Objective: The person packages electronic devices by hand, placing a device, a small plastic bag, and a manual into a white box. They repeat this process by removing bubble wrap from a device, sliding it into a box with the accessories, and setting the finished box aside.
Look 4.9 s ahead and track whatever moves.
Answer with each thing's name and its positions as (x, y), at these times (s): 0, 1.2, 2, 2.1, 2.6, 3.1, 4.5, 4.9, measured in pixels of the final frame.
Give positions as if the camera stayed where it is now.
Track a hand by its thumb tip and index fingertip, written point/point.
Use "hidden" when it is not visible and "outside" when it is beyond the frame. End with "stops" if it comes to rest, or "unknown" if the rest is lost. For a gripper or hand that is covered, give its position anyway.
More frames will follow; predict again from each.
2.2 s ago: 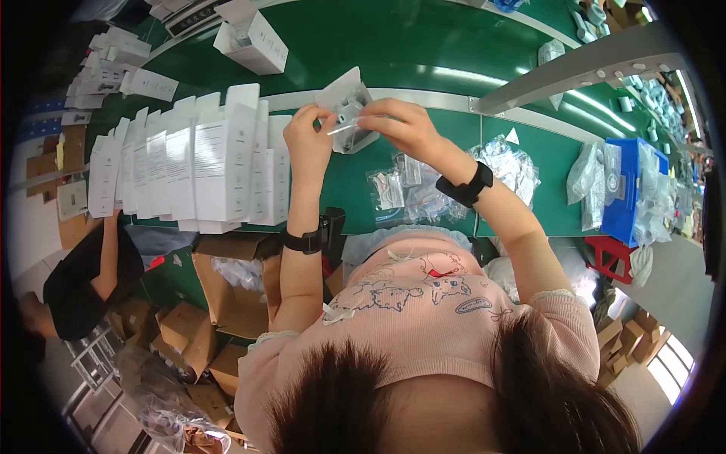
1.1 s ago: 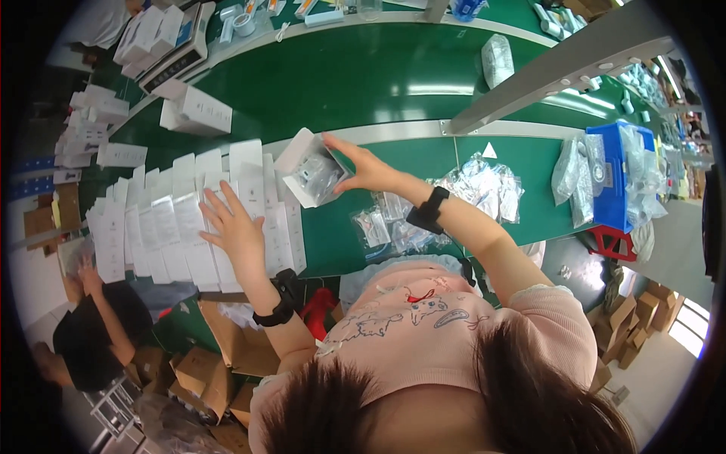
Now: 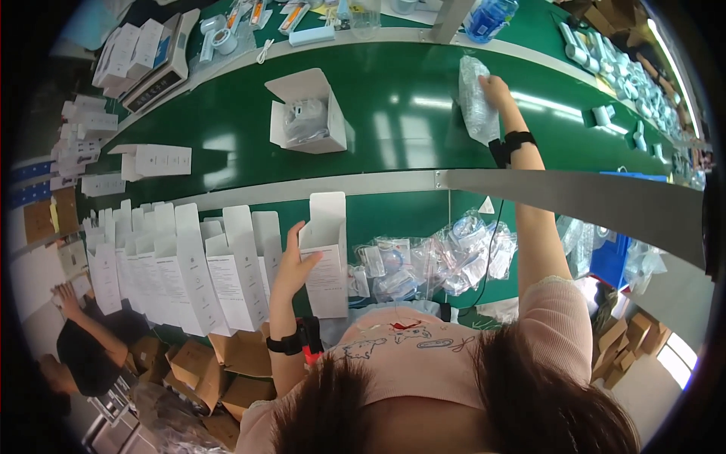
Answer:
white product box: (326, 259) (364, 329) (342, 251) (345, 265) (347, 254) stops
bubble-wrapped device: (478, 100) (402, 261) (349, 252) (351, 266) (355, 245) hidden hidden (350, 222)
small plastic accessory bag: hidden hidden hidden (408, 281) (400, 336) (346, 297) (358, 276) (356, 278)
left hand: (325, 260)/(304, 221) (386, 273)/(336, 251) (358, 238)/(316, 220) (360, 241)/(324, 224) (339, 224)/(340, 214) (331, 208)/(322, 200) stops
right hand: (478, 78)/(487, 75) (449, 217)/(488, 202) (401, 231)/(403, 214) (403, 238)/(401, 224) (421, 227)/(427, 196) (373, 224)/(364, 206) (353, 235)/(348, 223) (361, 229)/(359, 203)

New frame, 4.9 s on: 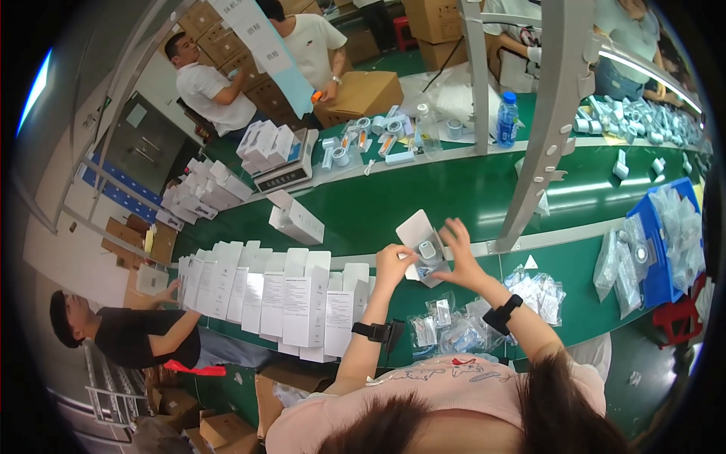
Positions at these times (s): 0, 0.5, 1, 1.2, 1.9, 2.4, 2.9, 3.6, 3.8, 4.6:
white product box: (424, 250) (432, 173) (347, 204) stops
white product box: (356, 295) (356, 295) (426, 250) (424, 263) (431, 223) (452, 295) (446, 256) (430, 246) (426, 247) (417, 247)
bubble-wrapped device: (428, 251) (431, 176) (413, 184) (413, 184) (413, 184) (413, 184) hidden hidden hidden hidden
bubble-wrapped device: (538, 199) (538, 199) (538, 199) (492, 171) (489, 195) (480, 239) (453, 252) (431, 251) (429, 250) hidden
small plastic accessory bag: (429, 268) (426, 182) (401, 184) (401, 184) (401, 184) hidden hidden hidden hidden hidden
small plastic accessory bag: hidden hidden hidden hidden hidden hidden hidden (511, 279) (472, 257) (416, 259)
left hand: (416, 257)/(411, 252) (362, 306)/(344, 281) (426, 289)/(409, 262) (421, 289)/(399, 269) (435, 275)/(422, 241) (464, 293)/(445, 260) (452, 275)/(424, 252) (430, 265)/(422, 252) (423, 260)/(419, 259) (404, 257)/(404, 249)
right hand: (436, 271)/(434, 240) (423, 200)/(444, 167) (544, 228)/(541, 228) (515, 178)/(518, 173) (565, 193)/(565, 188) (519, 216)/(529, 206) (446, 259)/(450, 235) (513, 274)/(517, 267) (486, 252)/(493, 245) (426, 269)/(426, 259)

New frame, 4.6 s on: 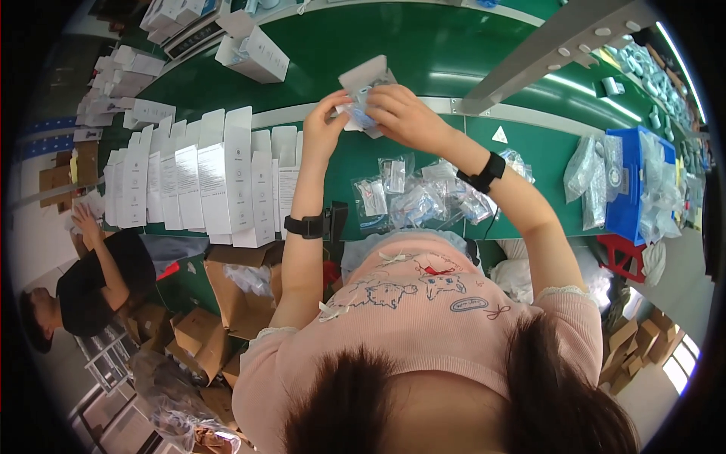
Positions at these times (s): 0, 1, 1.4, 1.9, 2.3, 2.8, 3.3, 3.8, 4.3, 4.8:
white product box: (368, 96) (380, 6) (263, 37) stops
white product box: (309, 165) (309, 165) (332, 163) (341, 151) (388, 104) (370, 112) (390, 115) (400, 115) (409, 120) (408, 117)
bubble-wrapped device: (580, 168) (580, 168) (580, 168) (559, 151) (540, 150) (401, 73) (408, 106) (407, 123) (411, 114) (411, 113)
small plastic accessory bag: (361, 111) (355, 23) (358, 27) hidden hidden hidden hidden hidden hidden hidden
small plastic accessory bag: hidden hidden hidden hidden hidden hidden hidden (513, 181) (442, 123) (411, 137)
left hand: (345, 108)/(346, 98) (324, 185)/(304, 150) (327, 159)/(304, 127) (336, 152)/(313, 115) (393, 132)/(369, 96) (396, 128)/(354, 116) (408, 151)/(373, 131) (407, 148)/(373, 123) (392, 122)/(383, 118) (295, 132)/(266, 108)
right hand: (375, 124)/(376, 111) (350, 64)/(378, 13) (421, 130)/(432, 114) (561, 142)/(572, 131) (538, 144)/(546, 102) (393, 75)/(426, 56) (405, 123)/(413, 92) (514, 190)/(524, 178) (451, 133)/(457, 114) (412, 154)/(422, 103)

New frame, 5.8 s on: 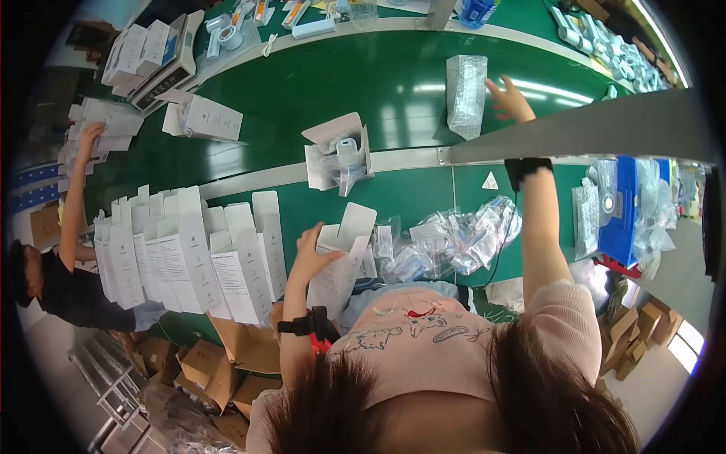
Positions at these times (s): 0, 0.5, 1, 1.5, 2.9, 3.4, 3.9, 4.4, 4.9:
white product box: (340, 255) (377, 243) (432, 226) (443, 191) (422, 168) (439, 161) stops
white product box: (268, 238) (268, 238) (268, 238) (268, 238) (268, 238) (349, 275) (371, 279) (404, 269) (386, 236)
bubble-wrapped device: (466, 95) (530, 177) (559, 317) (464, 220) (425, 170) (433, 155) stops
bubble-wrapped device: (585, 220) (585, 220) (585, 220) (585, 220) (585, 220) (585, 220) (563, 218) (471, 221) (415, 244)
small plastic accessory bag: hidden hidden hidden (508, 217) (417, 182) (427, 174) stops
left hand: (332, 253)/(319, 220) (377, 269)/(370, 220) (440, 234)/(412, 211) (434, 216)/(401, 194) (282, 257)/(247, 233) (354, 286)/(339, 250) (369, 296)/(369, 249) (404, 276)/(383, 236) (392, 276)/(362, 251)
right hand: (485, 87)/(500, 77) (548, 148)/(544, 137) (483, 206)/(527, 196) (504, 214)/(514, 195) (409, 200)/(433, 144) (563, 203)/(570, 192) (556, 214)/(570, 192) (513, 191)/(525, 165) (433, 247)/(433, 224)

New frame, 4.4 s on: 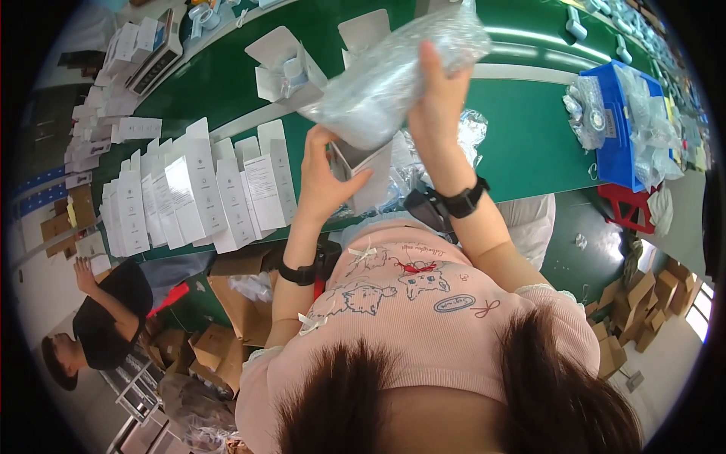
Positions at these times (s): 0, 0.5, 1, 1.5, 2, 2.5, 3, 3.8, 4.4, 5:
white product box: (285, 68) (285, 68) (285, 68) (285, 68) (285, 68) (285, 68) (285, 68) (291, 80) (324, 103) (524, 85)
white product box: (365, 40) (365, 40) (365, 40) (365, 40) (365, 40) (365, 40) (365, 40) (365, 40) (372, 65) (552, 90)
white product box: (365, 168) (338, 136) (319, 117) (323, 106) (324, 103) (321, 109) (352, 110) (440, 81) (427, 90) (571, 124)
bubble-wrapped device: (293, 72) (293, 72) (293, 72) (293, 72) (293, 72) (293, 72) (293, 72) (296, 76) (336, 92) hidden
bubble-wrapped device: (395, 77) (354, 117) (325, 121) (334, 109) hidden hidden hidden (441, 82) (426, 98) hidden
small plastic accessory bag: hidden hidden hidden hidden hidden hidden hidden (290, 98) (322, 119) hidden
small plastic accessory bag: hidden hidden (460, 145) (460, 140) (331, 123) (331, 116) (378, 110) (442, 108) (423, 121) hidden
left hand: (365, 174)/(335, 131) (353, 175)/(317, 146) (327, 153)/(301, 133) (338, 132)/(317, 108) (315, 120)/(309, 108) (314, 119)/(310, 117) (331, 121)/(328, 121) (310, 105)/(271, 83) (345, 128)/(320, 92) (514, 110)/(510, 61)
right hand: (430, 47)/(445, 34) (378, 126)/(370, 100) (463, 136)/(472, 121) (469, 151)/(478, 132) (353, 116)/(345, 102) (345, 147)/(338, 135) (372, 166)/(367, 144) (428, 121)/(439, 95) (412, 134)/(440, 87) (550, 146)/(556, 138)

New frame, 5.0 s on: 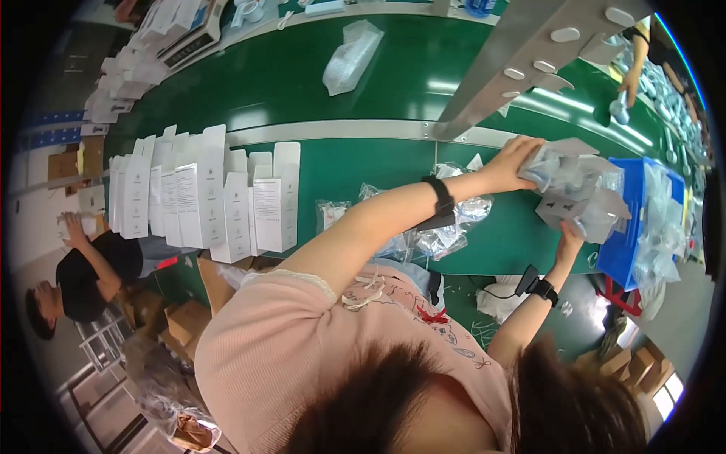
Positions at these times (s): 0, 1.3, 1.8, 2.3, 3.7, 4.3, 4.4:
white product box: (550, 168) (528, 162) stops
white product box: (284, 195) (282, 196) (297, 166) (315, 151) (313, 142) (420, 34) (440, 15)
white product box: hidden (263, 195) (263, 195) (263, 195) (263, 195) (257, 168) (307, 172)
bubble-wrapped device: (352, 57) (314, 72) (295, 143) (309, 161) (315, 140) (412, 37) (436, 14)
small plastic accessory bag: hidden hidden (418, 188) (451, 180) (313, 154) hidden hidden
left hand: (532, 193)/(544, 143) (304, 197)/(284, 165) (339, 189)/(302, 159) (338, 174)/(305, 149) (314, 145)/(309, 138) (250, 183)/(251, 145) (303, 184)/(311, 148)
right hand: (558, 226)/(566, 218) (345, 60)/(365, 42) (351, 120)/(377, 101) (456, 180)/(469, 168) (342, 183)/(316, 166) (384, 64)/(451, 41) (410, 33)/(475, 24)

